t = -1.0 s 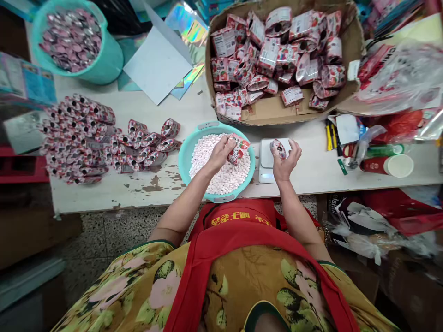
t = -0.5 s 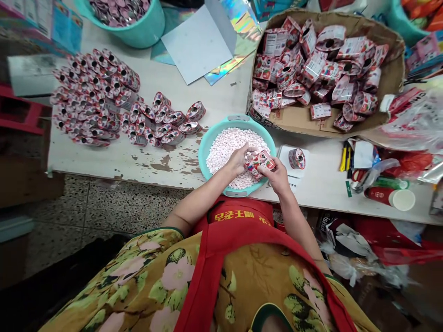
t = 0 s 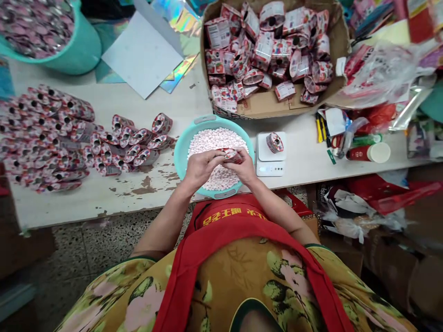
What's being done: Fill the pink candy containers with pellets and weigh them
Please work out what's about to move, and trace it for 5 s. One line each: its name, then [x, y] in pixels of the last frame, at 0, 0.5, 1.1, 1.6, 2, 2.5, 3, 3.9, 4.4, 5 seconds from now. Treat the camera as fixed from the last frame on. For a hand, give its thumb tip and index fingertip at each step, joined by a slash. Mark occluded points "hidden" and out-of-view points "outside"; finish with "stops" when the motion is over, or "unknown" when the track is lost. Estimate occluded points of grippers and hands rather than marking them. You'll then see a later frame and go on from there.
pink strawberry-print candy container: [230, 156] [246, 159] [266, 137] [277, 148] [277, 148] [278, 148] [264, 152] [167, 166] [158, 165] [160, 167]
pink strawberry-print candy container: [275, 142] [275, 142] [288, 150] [156, 167] [155, 165] stops
pink strawberry-print candy container: hidden hidden hidden hidden hidden hidden hidden [250, 76] [249, 85] [247, 94]
left hand: [225, 157]/[227, 156] [241, 163]/[239, 165] [265, 139]/[266, 139] [167, 167]/[161, 174] unknown
right hand: [223, 165]/[232, 153] [238, 170]/[241, 157] [281, 152]/[288, 149] [304, 159]/[303, 157] [306, 171]/[303, 171] [315, 155]/[314, 154] [258, 159]/[259, 148] [241, 87]/[246, 83] unknown

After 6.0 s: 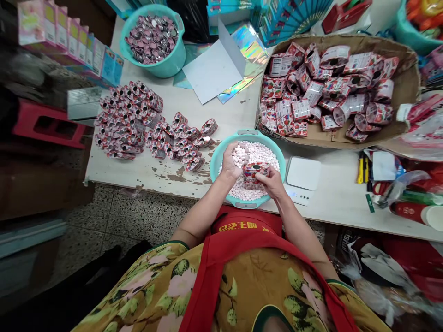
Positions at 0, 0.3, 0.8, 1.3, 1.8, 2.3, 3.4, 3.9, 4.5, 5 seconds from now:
pink strawberry-print candy container: [256, 174] [259, 171] [257, 169] [263, 169] [266, 170] [282, 169] [312, 169] stops
pink strawberry-print candy container: hidden hidden hidden hidden hidden [305, 129] [305, 129] [284, 124] [280, 165] [260, 168]
left hand: [240, 136]/[247, 145] [241, 138]/[246, 149] [256, 142]/[250, 150] [263, 141]/[257, 149] [265, 138]/[260, 152] [257, 130]/[260, 145] [267, 162]/[259, 158] [248, 150]/[248, 156] [248, 142]/[250, 154] [256, 141]/[253, 153]
right hand: [256, 173]/[257, 166] [250, 178]/[254, 167] [250, 174]/[252, 164] [255, 174]/[258, 164] [258, 174]/[261, 164] [278, 173]/[284, 163] [312, 152]/[326, 145] [280, 129]/[288, 127] [276, 167]/[281, 155] [254, 173]/[255, 162]

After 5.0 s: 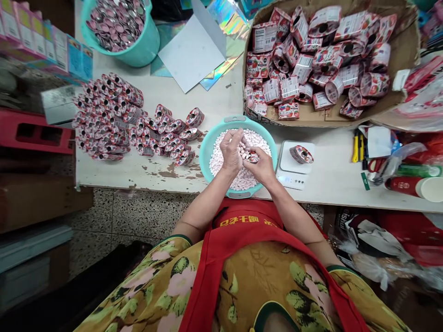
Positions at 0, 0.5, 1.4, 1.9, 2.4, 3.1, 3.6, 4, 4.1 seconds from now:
pink strawberry-print candy container: [301, 154] [301, 154] [301, 154] [307, 157] [305, 157] [207, 139] [188, 155] [191, 159] [191, 159]
pink strawberry-print candy container: [251, 156] [252, 152] [266, 160] [321, 185] [323, 182] [303, 156] stops
pink strawberry-print candy container: [289, 111] [289, 111] [289, 111] [289, 111] [289, 111] [289, 111] [284, 112] [303, 105] [316, 100]
left hand: [239, 126]/[239, 139] [244, 120]/[245, 136] [235, 125]/[234, 133] [309, 158]/[304, 157] [309, 163]/[305, 152] [212, 146]/[203, 150] [195, 161]/[192, 163] [225, 149]/[221, 152] [248, 155]/[245, 154]
right hand: [243, 161]/[244, 150] [244, 158]/[247, 148] [260, 165]/[265, 154] [321, 183]/[327, 180] [325, 180]/[330, 177] [310, 150]/[326, 143] [294, 88]/[294, 103] unknown

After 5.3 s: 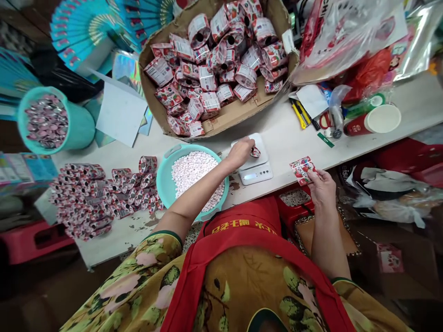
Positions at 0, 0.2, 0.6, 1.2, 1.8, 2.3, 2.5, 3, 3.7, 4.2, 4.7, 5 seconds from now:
pink strawberry-print candy container: [253, 151] [254, 152] [254, 151] [249, 151] [251, 150] [250, 149] [250, 149] [250, 149] [252, 151] [195, 149] [126, 222] [130, 221]
pink strawberry-print candy container: [302, 170] [301, 169] [300, 170] [295, 174] [295, 176] [297, 172] [296, 171] [289, 172] [283, 173] [268, 170] [228, 175] [218, 175]
left hand: [248, 150]/[253, 150] [247, 150]/[254, 149] [247, 151]/[254, 150] [213, 151]/[214, 153] [245, 152]/[248, 153] [226, 148]/[230, 149] [205, 168]/[204, 168] [195, 173]/[195, 171] [252, 154]/[250, 148] [192, 159]/[190, 161] [131, 221]/[130, 223] [145, 195]/[151, 194]
right hand: [308, 171]/[315, 171] [307, 171]/[314, 171] [305, 171]/[312, 171] [299, 173]/[307, 173] [300, 175]/[308, 175] [302, 171]/[309, 171] [299, 170]/[307, 170] [292, 172]/[301, 171] [286, 174]/[293, 172] [270, 170]/[273, 163] [218, 179]/[225, 167] [205, 181]/[211, 168]

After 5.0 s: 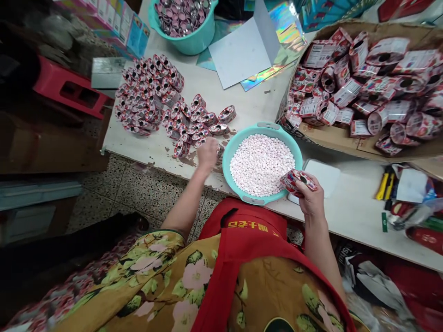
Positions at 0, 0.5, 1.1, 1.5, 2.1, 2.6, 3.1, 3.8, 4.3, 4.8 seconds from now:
pink strawberry-print candy container: [298, 183] [292, 176] [273, 172] [275, 169] [278, 170] [283, 170] [279, 170] [312, 180] [325, 177] [325, 177]
pink strawberry-print candy container: hidden hidden hidden hidden hidden hidden hidden [410, 119] [430, 110] [417, 126]
left hand: [216, 142]/[218, 145] [272, 160]/[265, 162] [279, 146]/[274, 154] [286, 143]/[279, 145] [296, 143]/[285, 149] [304, 143]/[294, 151] [297, 139]/[292, 145] [274, 154]/[274, 153] [282, 164]/[274, 159] [264, 141]/[264, 149]
right hand: [295, 182]/[301, 173] [284, 176]/[291, 168] [264, 176]/[269, 167] [267, 172]/[272, 163] [271, 173]/[276, 164] [276, 174]/[279, 168] [272, 173]/[277, 163] [308, 180]/[316, 172] [381, 133]/[403, 127] [417, 125]/[423, 121]

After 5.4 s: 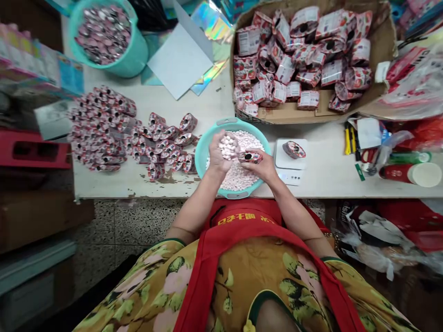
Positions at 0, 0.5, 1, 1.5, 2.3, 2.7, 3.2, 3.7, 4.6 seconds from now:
pink strawberry-print candy container: [294, 149] [294, 149] [294, 149] [294, 149] [294, 149] [294, 151] [275, 160] [252, 164] [253, 159]
pink strawberry-print candy container: [251, 157] [240, 155] [242, 151] [246, 153] [257, 156] [321, 161] [298, 150] stops
left hand: [226, 127]/[231, 138] [231, 126]/[229, 135] [231, 121]/[232, 136] [233, 120]/[236, 136] [237, 121]/[238, 133] [292, 153]/[293, 155] [271, 155]/[268, 158] [244, 137]/[250, 152] [239, 137]/[243, 150]
right hand: [241, 164]/[246, 151] [232, 160]/[236, 149] [234, 157]/[238, 148] [237, 159]/[240, 148] [254, 164]/[257, 150] [318, 161]/[326, 158] [271, 165]/[277, 155] [249, 172]/[253, 165] [250, 164]/[254, 155]

